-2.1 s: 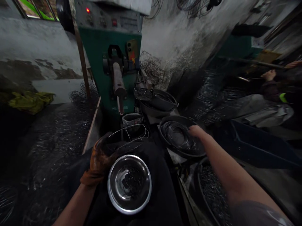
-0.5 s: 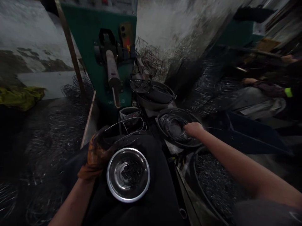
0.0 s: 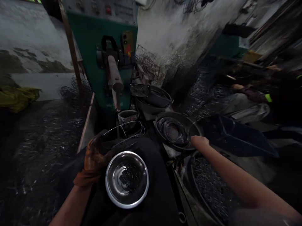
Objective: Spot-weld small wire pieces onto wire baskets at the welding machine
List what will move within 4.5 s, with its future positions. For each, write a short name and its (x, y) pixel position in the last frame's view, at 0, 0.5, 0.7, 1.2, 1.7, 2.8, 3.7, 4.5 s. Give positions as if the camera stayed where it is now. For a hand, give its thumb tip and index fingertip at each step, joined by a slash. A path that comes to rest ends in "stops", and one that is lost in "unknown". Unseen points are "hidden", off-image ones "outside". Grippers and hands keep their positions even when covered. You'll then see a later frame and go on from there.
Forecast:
oval wire basket: (120, 135) (119, 135) (123, 138) (124, 147) (122, 144) (119, 145) (122, 137) (127, 137)
thin wire ring: (189, 132) (211, 126) (187, 129) (127, 139) (122, 137) (119, 139) (122, 133) (127, 132)
right hand: (190, 142)/(190, 143) (222, 131)/(223, 131) (195, 131)/(196, 130) (143, 137)/(140, 137) (137, 138)/(134, 138) (137, 141)/(133, 140) (135, 136)/(132, 135) (138, 134)/(136, 135)

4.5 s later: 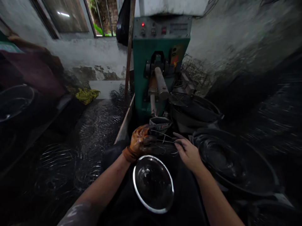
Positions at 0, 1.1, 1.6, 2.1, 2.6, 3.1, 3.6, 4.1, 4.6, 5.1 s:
oval wire basket: (163, 143) (158, 140) (159, 138) (160, 128) (158, 124) (158, 122) stops
left hand: (157, 150)/(156, 139) (157, 150)/(151, 138) (157, 146)/(149, 140) (157, 133)/(153, 126) (156, 128)/(151, 121) (156, 126)/(151, 120) (155, 124)/(152, 119) stops
right hand: (175, 143)/(172, 144) (167, 140)/(167, 143) (165, 137)/(167, 140) (166, 124)/(168, 127) (164, 118)/(166, 121) (164, 117)/(166, 120) stops

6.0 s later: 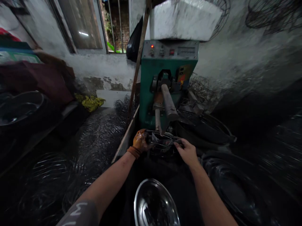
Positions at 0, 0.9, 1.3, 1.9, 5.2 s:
oval wire basket: (161, 142) (156, 142) (156, 142) (157, 142) (155, 140)
right hand: (174, 142)/(173, 143) (167, 138)/(165, 138) (168, 138)/(166, 138) (168, 139)/(167, 139) (169, 138)/(167, 135)

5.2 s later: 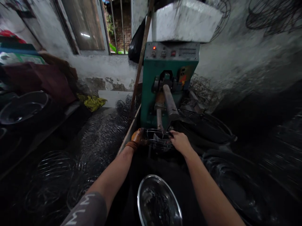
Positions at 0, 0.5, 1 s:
oval wire basket: (157, 139) (166, 141) (162, 139)
right hand: (171, 136)/(169, 134) (180, 140)/(178, 133) (177, 139)/(173, 136)

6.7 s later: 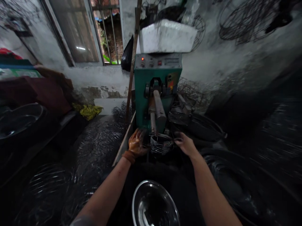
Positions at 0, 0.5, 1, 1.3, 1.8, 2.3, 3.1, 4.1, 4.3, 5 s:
oval wire basket: (159, 143) (154, 142) (151, 141) (151, 141) (152, 141) (161, 143) (160, 144) (159, 144) (156, 143) (156, 144)
left hand: (149, 146)/(146, 129) (144, 144)/(144, 136) unknown

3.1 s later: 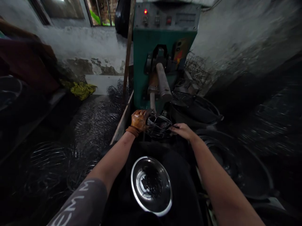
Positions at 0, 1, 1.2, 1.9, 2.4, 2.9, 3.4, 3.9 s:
oval wire basket: (159, 126) (158, 126) (155, 125) (155, 126) (154, 125) (159, 126) (155, 126) (151, 123)
left hand: (150, 126)/(150, 112) (152, 126)/(149, 110) (155, 127)/(151, 120) (165, 135)/(161, 130) (164, 135)/(162, 129) (151, 127)/(152, 109) (144, 127)/(142, 118) (142, 125)/(140, 115)
right hand: (167, 128)/(169, 131) (171, 131)/(171, 132) (172, 131)/(171, 132) (174, 130)/(175, 135) (171, 130)/(170, 131) (171, 130)/(171, 133) (166, 123)/(167, 127) (161, 118)/(162, 121)

